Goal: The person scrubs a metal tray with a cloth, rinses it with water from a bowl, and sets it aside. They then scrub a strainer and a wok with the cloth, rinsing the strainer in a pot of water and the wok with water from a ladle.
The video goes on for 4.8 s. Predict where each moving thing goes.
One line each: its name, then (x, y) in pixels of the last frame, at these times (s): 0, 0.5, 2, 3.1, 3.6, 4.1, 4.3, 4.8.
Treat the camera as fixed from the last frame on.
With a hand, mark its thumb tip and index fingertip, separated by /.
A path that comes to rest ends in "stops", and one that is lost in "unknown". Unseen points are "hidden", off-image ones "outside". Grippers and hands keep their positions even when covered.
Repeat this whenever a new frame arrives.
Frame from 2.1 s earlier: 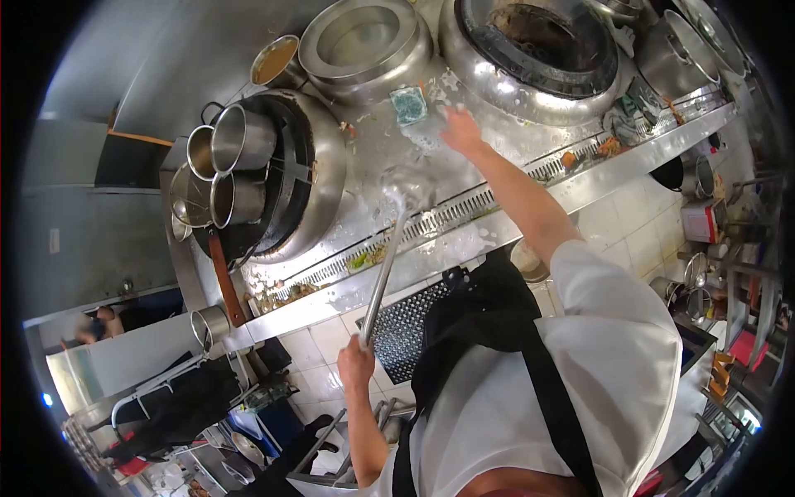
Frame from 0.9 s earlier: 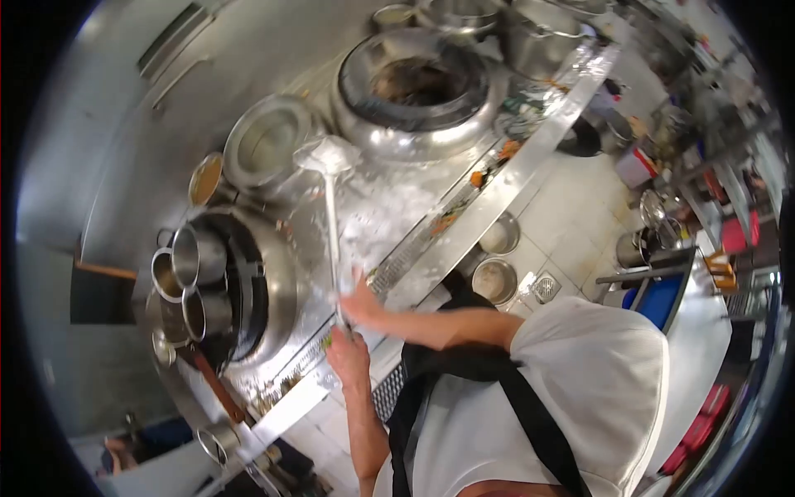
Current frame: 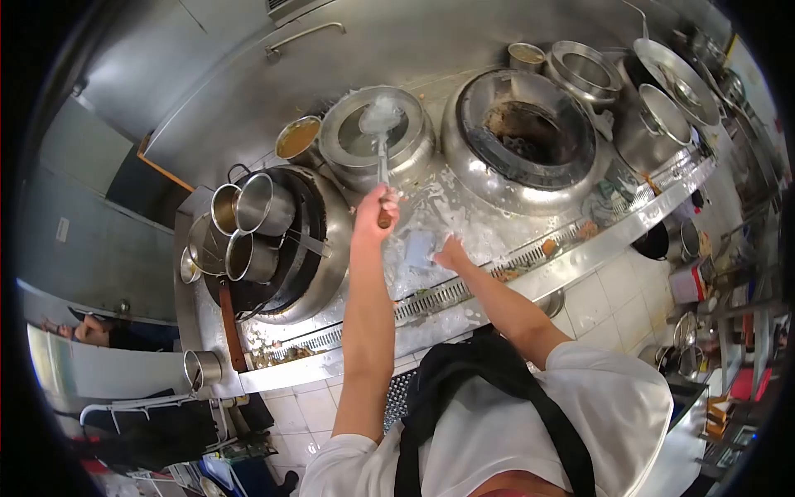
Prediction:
metal spatula with wooden handle: (383, 155) (397, 193) hidden hidden hidden hidden hidden hidden
green scouring sponge: (420, 248) (420, 248) (420, 248) (461, 242) hidden hidden hidden hidden
empty steel pot: (265, 205) (265, 205) (265, 205) (378, 168) (500, 231) (519, 238) stops
steel pot with yellowish residue: (227, 209) (227, 209) (227, 209) (227, 209) (227, 209) (227, 209) (227, 209) (232, 172)
left hand: (382, 187)/(394, 187) (419, 270)/(398, 258) (407, 298)/(394, 281) (373, 217)/(376, 211) (291, 228)/(294, 218) (207, 284)/(206, 279) (229, 285)/(229, 281) (235, 269)/(240, 268)
right hand: (431, 252)/(451, 229) (394, 270)/(392, 271) (447, 279)/(437, 262) (459, 227)/(458, 220) (508, 245)/(523, 245) (371, 192)/(372, 169) (262, 205)/(264, 189) (243, 160)/(247, 156)

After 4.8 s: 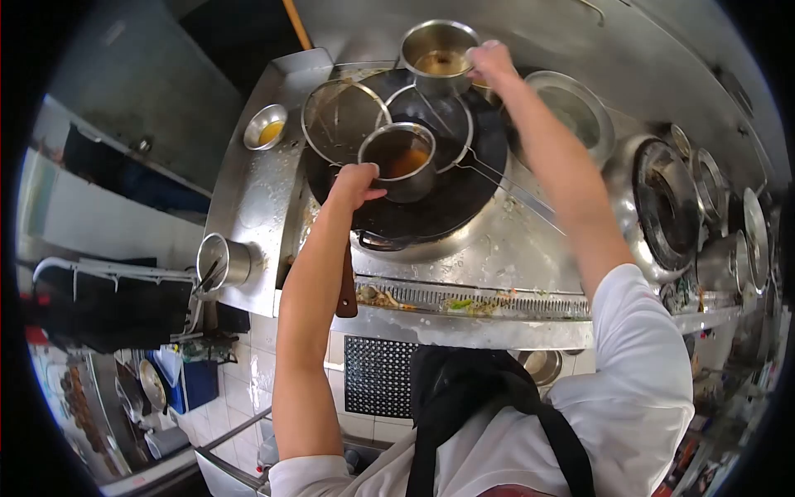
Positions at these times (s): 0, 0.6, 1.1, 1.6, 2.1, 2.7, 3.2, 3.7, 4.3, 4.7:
empty steel pot: (603, 281) (603, 281) (603, 281) (603, 281) (603, 281) (596, 113) (557, 116) (529, 74) (588, 76) (563, 122)
steel pot with yellowish residue: (440, 57) (565, 243) (634, 292) stops
steel pot with dark brown sauce: (399, 162) (413, 124) (581, 130) (598, 213) (538, 212) (601, 254) (606, 258) stops
mesh strainer with wooden handle: (344, 124) (344, 124) (344, 124) (344, 124) (344, 124) (344, 124) (344, 124) (344, 124) (380, 123) (387, 134)
left hand: (376, 171)/(378, 171) (383, 133)/(388, 132) (578, 135)/(574, 133) (601, 228)/(600, 227) (535, 239)/(533, 235) (592, 280)/(590, 274) (406, 435)/(388, 422) (354, 341)/(310, 311) (366, 264)/(342, 257) (375, 273)/(372, 271)
right hand: (469, 56)/(473, 55) (587, 260)/(588, 256) (632, 260)/(635, 257) (636, 300)/(636, 285) (664, 302)/(672, 292) (646, 143)/(650, 132) (585, 117)/(586, 115) (552, 65)/(555, 60) (593, 73)/(591, 62) (573, 120)/(574, 117)

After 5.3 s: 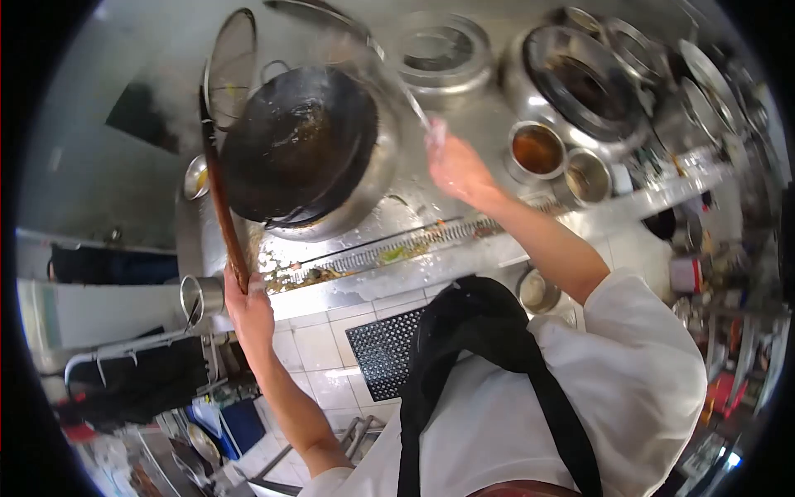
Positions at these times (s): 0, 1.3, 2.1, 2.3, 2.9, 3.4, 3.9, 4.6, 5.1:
green scouring sponge: hidden hidden (626, 175) (668, 159) (682, 110) (702, 110) (666, 140) (698, 151) (699, 110)
mesh strainer with wooden handle: (230, 75) (459, 166) (505, 156) (579, 182) (633, 167) (650, 156) (650, 127) (659, 117) (643, 137)
mesh strainer with metal handle: (333, 22) (494, 188) (567, 159) (625, 179) (665, 160) (675, 153) (682, 158) stops
left hand: (257, 276)/(245, 255) (461, 283)/(471, 281) (572, 332)/(570, 320) (597, 314)/(598, 302) (661, 223)/(657, 217) (680, 214)/(672, 212) (708, 220)/(704, 219) (718, 215)/(713, 210) (701, 178)/(696, 174)
right hand: (427, 145)/(429, 129) (472, 308)/(487, 271) (632, 178)/(635, 173) (668, 169)/(677, 163) (683, 120)/(681, 119) (704, 117)/(698, 110) (672, 133)/(669, 126) (700, 145)/(697, 133) (702, 113)/(695, 106)

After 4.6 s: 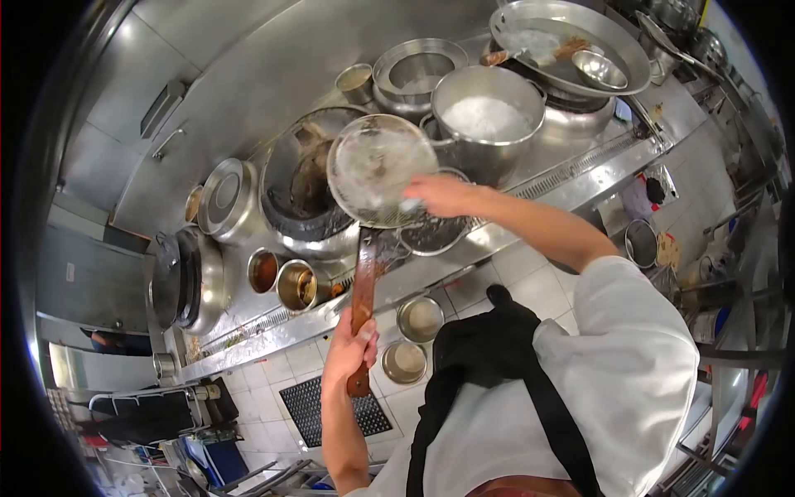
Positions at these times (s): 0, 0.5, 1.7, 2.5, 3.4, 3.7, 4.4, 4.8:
green scouring sponge: (411, 203) (474, 107) (362, 215) (343, 167) (394, 227) (445, 157) (588, 32) (479, 122)
mesh strainer with wooden handle: (381, 173) (400, 200) (364, 215) (262, 192) (209, 145) (263, 68) (545, 32) (544, 41)
left hand: (376, 323)/(371, 316) (417, 246)/(408, 244) (391, 277)/(374, 278) (314, 190)/(310, 187) (256, 158)/(268, 162) (376, 87)/(374, 99) (349, 289)/(351, 301) (331, 291)/(326, 300)
right hand: (417, 190)/(400, 175) (475, 110)/(469, 105) (384, 219)/(368, 216) (351, 165)/(346, 155) (393, 249)/(386, 218) (443, 178)/(434, 158) (598, 47)/(591, 26) (473, 134)/(472, 130)

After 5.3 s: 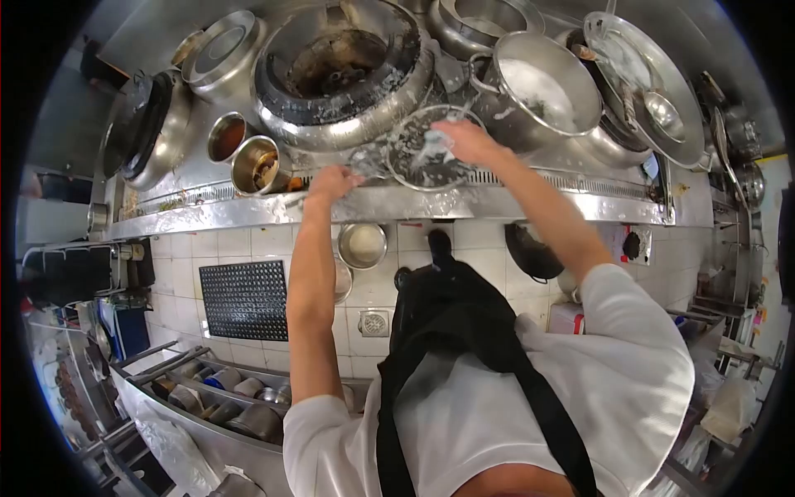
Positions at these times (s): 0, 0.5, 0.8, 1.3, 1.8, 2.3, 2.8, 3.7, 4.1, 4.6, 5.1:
green scouring sponge: (436, 143) (375, 160) (382, 180) (548, 102) (299, 60) (260, 123) (356, 95) (447, 45) (266, 45) (339, 149) (442, 154)
mesh strainer with metal handle: (434, 149) (438, 147) (422, 155) (279, 131) (256, 90) (239, 127) (284, 89) (259, 104) (278, 143) (211, 107) outside
left hand: (360, 178)/(342, 174) (396, 190)/(389, 196) (386, 212)/(386, 216) (306, 203)/(299, 207) (285, 154)/(287, 153) (261, 200)/(264, 202) (305, 151)/(301, 151) (282, 147)/(276, 133) (317, 200)/(311, 185) (244, 138)/(239, 118) outside
right hand: (445, 140)/(436, 120) (404, 138)/(401, 134) (402, 169)/(395, 165) (553, 108)/(547, 91) (308, 82)/(293, 76) (276, 111)/(256, 110) (336, 113)/(348, 75) (448, 67)/(440, 39) (268, 38)/(276, 24) (308, 177)/(326, 137) (434, 172)/(439, 129)

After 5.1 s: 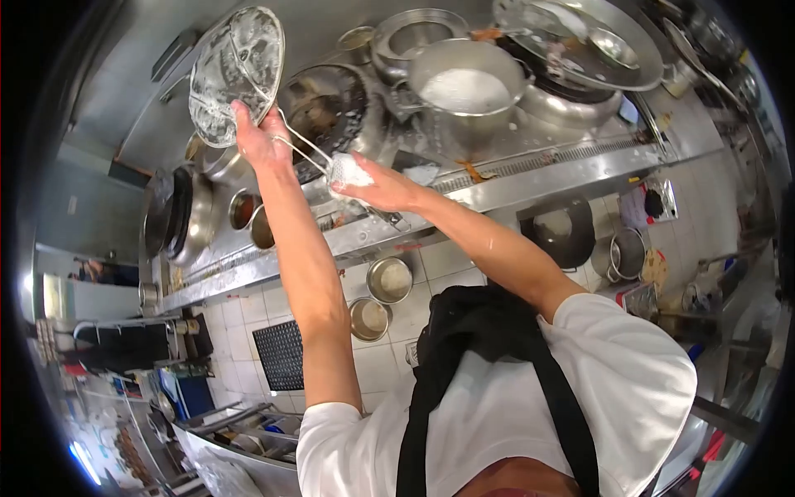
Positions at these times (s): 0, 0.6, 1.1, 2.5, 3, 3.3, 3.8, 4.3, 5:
green scouring sponge: (348, 173) (517, 110) (530, 106) (241, 205) hidden hidden hidden hidden hidden
steel pot with yellowish residue: (262, 227) (262, 227) (262, 227) (262, 227) (263, 227) (258, 221) (186, 151) (205, 139) (198, 222)
mesh strainer with metal handle: (236, 78) outside (573, 6) hidden hidden hidden hidden hidden hidden
left hand: (234, 103)/(241, 89) outside (429, 105)/(423, 102) (259, 361)/(260, 359) (271, 409)/(273, 411) (246, 397)/(248, 395) (177, 341)/(179, 339) (224, 383)/(227, 385) (143, 265)/(137, 260)
right hand: (335, 187)/(349, 156) (503, 112)/(502, 88) (536, 92)/(526, 88) (244, 213)/(247, 197) (271, 226)/(281, 217) (263, 212)/(269, 207) (188, 142)/(189, 136) (208, 133)/(212, 129) (199, 229)/(199, 229)

